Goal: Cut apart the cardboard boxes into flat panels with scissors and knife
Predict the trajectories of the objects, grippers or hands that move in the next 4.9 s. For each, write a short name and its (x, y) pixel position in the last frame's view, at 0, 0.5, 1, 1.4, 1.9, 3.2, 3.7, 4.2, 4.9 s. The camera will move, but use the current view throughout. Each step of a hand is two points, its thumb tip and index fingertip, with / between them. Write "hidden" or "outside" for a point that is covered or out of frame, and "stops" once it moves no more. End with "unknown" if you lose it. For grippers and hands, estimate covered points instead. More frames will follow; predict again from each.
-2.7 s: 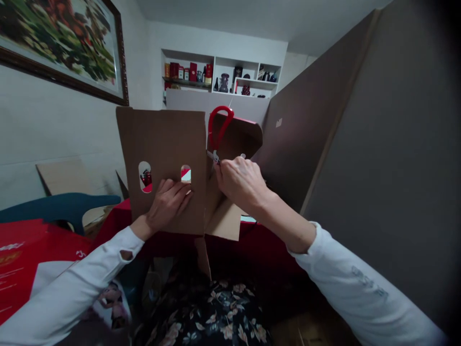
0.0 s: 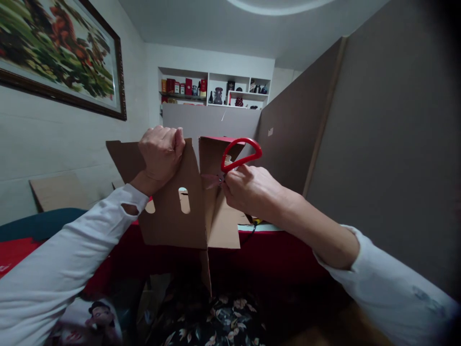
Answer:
red-handled scissors: (223, 178) (206, 176) (204, 170) (217, 188) (212, 183) (215, 174) (225, 169) (220, 255) (222, 192)
left hand: (182, 128)/(175, 148) (186, 128)/(178, 147) (190, 129)/(180, 148) (198, 129)/(189, 147) (197, 132)/(191, 147) (204, 132)/(190, 150) (195, 131)/(182, 148) (191, 132)/(183, 150) (199, 153)/(201, 111)
right hand: (228, 183)/(232, 192) (213, 190)/(219, 200) (214, 190)/(215, 199) (221, 206)/(221, 214) (218, 201)/(219, 211) (222, 165)/(220, 176) (253, 181)/(238, 187) (261, 244)/(250, 237) (213, 231)/(213, 227)

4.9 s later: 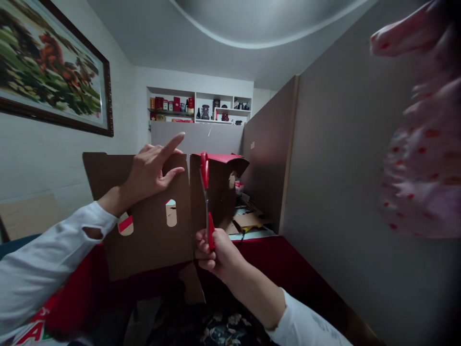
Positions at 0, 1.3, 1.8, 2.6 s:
red-handled scissors: (207, 204) (168, 188) (193, 204) (224, 191)
left hand: (185, 169)/(183, 135) (184, 176)/(187, 181) (186, 179)/(188, 178) (181, 176)/(183, 162)
right hand: (199, 242)/(199, 238) (173, 213)/(179, 200) (184, 206)/(191, 183) (234, 196)/(233, 184)

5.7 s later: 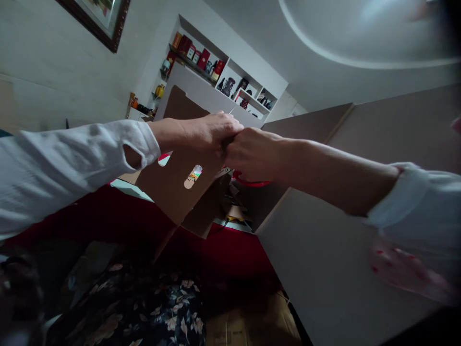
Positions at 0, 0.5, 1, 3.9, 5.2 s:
red-handled scissors: (239, 176) hidden hidden (243, 168) (229, 237)
red and brown cardboard box: (202, 175) (201, 175) (205, 175) (201, 171) (234, 157)
left hand: (221, 150)/(228, 146) (215, 147)/(222, 140) (217, 146)/(224, 139) (189, 190)/(194, 178) (226, 169)/(224, 152)

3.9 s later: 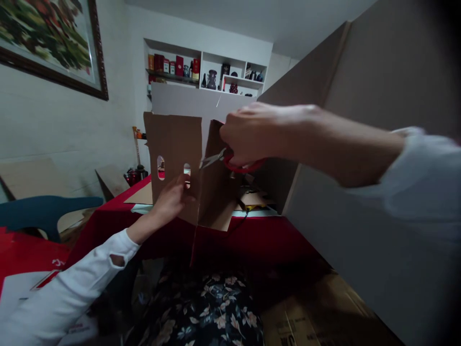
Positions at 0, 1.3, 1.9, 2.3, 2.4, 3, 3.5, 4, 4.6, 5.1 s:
red-handled scissors: (227, 156) (236, 229) (244, 216) (243, 217) (242, 218) (238, 226) (229, 233) (217, 230) (226, 213) (209, 203)
red and brown cardboard box: (197, 173) (217, 148) (209, 143) (207, 143) (209, 144) (209, 154) (206, 159) (204, 169) (208, 169) (204, 175)
left hand: (192, 195)/(193, 182) (213, 162)/(206, 147) (209, 154)/(203, 144) (207, 153)/(200, 144) (207, 152)/(202, 144) (205, 163)/(200, 162) (202, 165)/(197, 163) (199, 170)/(192, 171) (208, 170)/(196, 175) (205, 181)/(197, 185)
right hand: (234, 156)/(240, 152) (234, 224)/(220, 243) (237, 209)/(227, 225) unknown

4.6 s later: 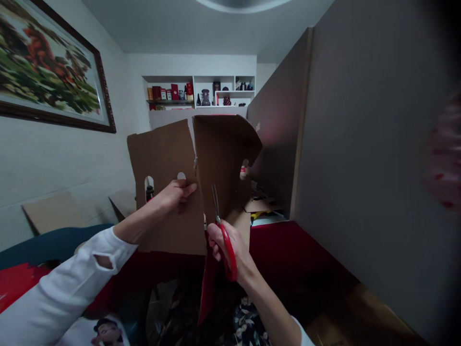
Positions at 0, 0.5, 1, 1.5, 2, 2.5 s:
red-handled scissors: (220, 228) (207, 218) (204, 219) (204, 220) (208, 218) hidden
red and brown cardboard box: (200, 185) (198, 191) (199, 191) (214, 186) (212, 184) (237, 181)
cardboard panel with oval holes and red flap: hidden hidden hidden (169, 218) (168, 227) (133, 182)
left hand: (200, 186)/(189, 192) (198, 197)/(192, 202) (189, 197)/(186, 200) (193, 189)/(188, 201) (195, 192)/(185, 203) (162, 174)/(154, 184)
right hand: (209, 220)/(214, 237) (201, 221)/(208, 216) (206, 219)/(205, 216) (203, 222)/(204, 216) (210, 220)/(207, 218) (216, 221)/(219, 216)

